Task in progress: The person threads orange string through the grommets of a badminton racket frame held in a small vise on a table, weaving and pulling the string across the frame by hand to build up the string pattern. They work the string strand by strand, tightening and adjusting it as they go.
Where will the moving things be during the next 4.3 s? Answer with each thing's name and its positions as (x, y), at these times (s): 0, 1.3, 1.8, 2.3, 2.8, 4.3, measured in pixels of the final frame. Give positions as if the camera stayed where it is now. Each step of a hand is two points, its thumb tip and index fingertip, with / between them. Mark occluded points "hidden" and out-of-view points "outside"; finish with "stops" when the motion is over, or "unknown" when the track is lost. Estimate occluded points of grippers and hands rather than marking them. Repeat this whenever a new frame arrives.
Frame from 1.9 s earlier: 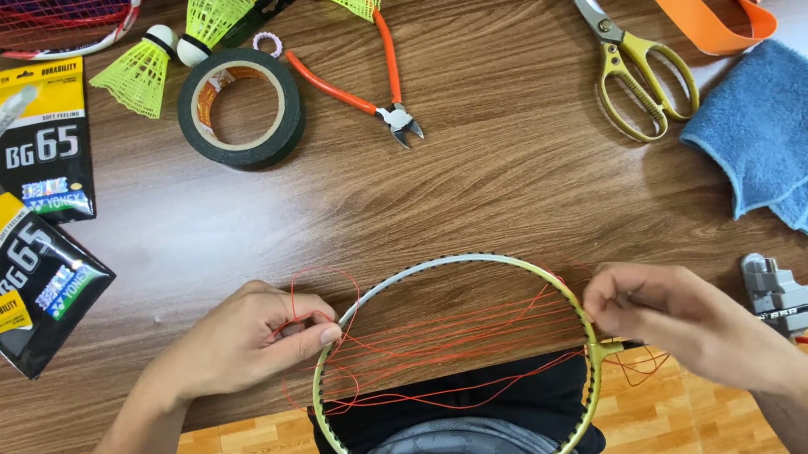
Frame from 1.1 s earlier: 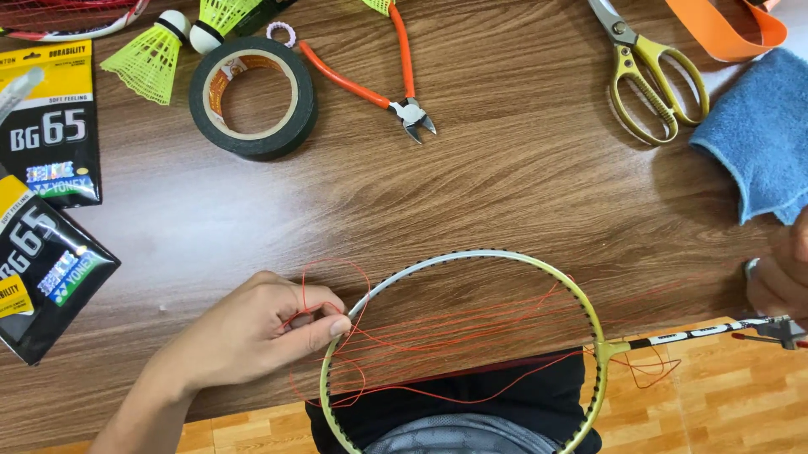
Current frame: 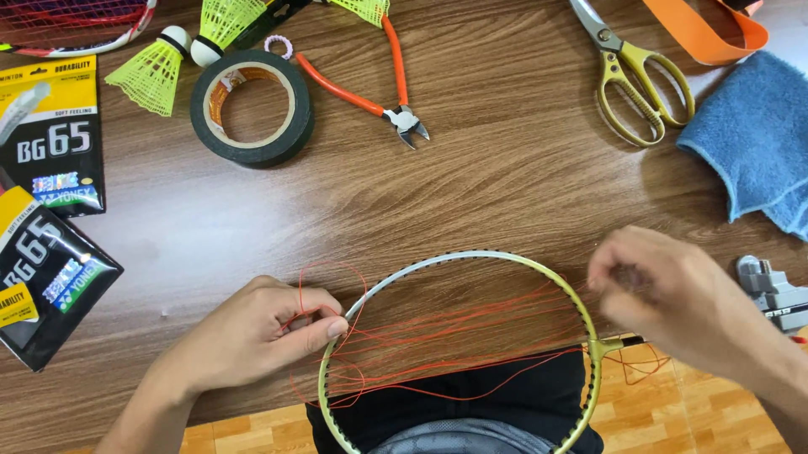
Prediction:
orange racket string: (452, 334) (452, 335) (456, 334) (457, 335) (452, 339) (460, 319)
left hand: (341, 328)/(343, 327) (343, 328)/(341, 329) (344, 326)/(342, 328) (344, 325)/(335, 333) (343, 324)/(329, 338) outside
right hand: (603, 296)/(604, 284) (670, 220)/(664, 209) (575, 287)/(571, 278) (609, 261)/(606, 280) (731, 189)/(667, 233) (544, 265)/(530, 222)

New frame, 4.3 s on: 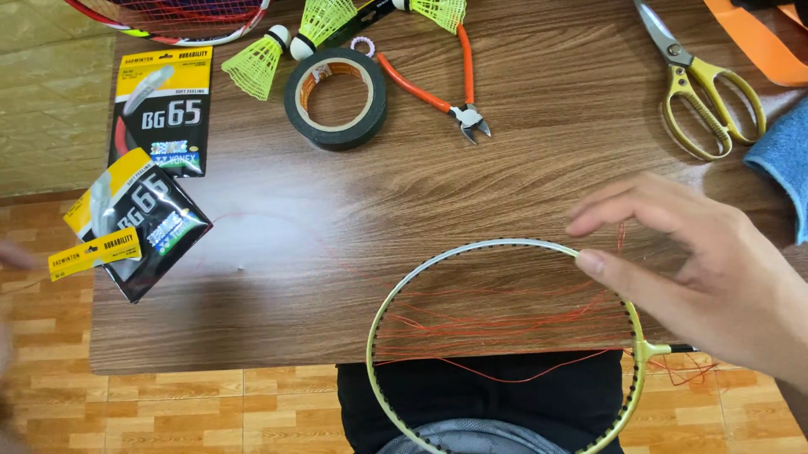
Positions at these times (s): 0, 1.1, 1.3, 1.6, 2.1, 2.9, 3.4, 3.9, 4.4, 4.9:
orange racket string: (499, 328) (473, 304) (464, 300) (462, 299) (462, 304) stops
left hand: (19, 258)/(52, 279) (402, 227)/(402, 216) (416, 219)/(406, 209) (415, 223)/(408, 218) (398, 254)/(401, 248) (400, 245)/(399, 239) (401, 244)/(402, 241) (401, 245)/(401, 241) (391, 256)/(395, 253) (389, 256)/(393, 253)
right hand: (586, 264)/(576, 223) (430, 240)/(426, 225) (422, 252)/(428, 237) (422, 235)/(423, 221) (428, 253)/(432, 243) (436, 249)/(436, 245) stops

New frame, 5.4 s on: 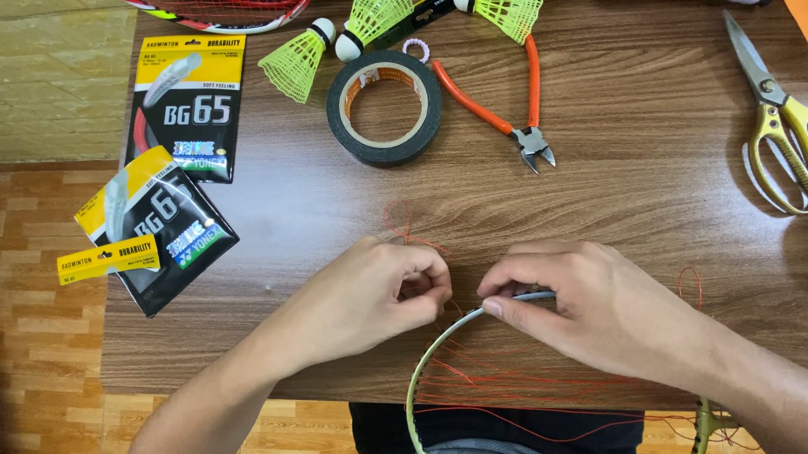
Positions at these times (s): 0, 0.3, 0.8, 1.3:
orange racket string: (524, 381) (523, 382) (523, 382) (487, 384)
left hand: (438, 305)/(436, 299) (439, 304)/(438, 296) (440, 307)/(440, 301) (455, 315)/(456, 310)
right hand: (492, 310)/(488, 297) (490, 312)/(486, 298) (490, 311)/(489, 298) (480, 358)/(503, 336)

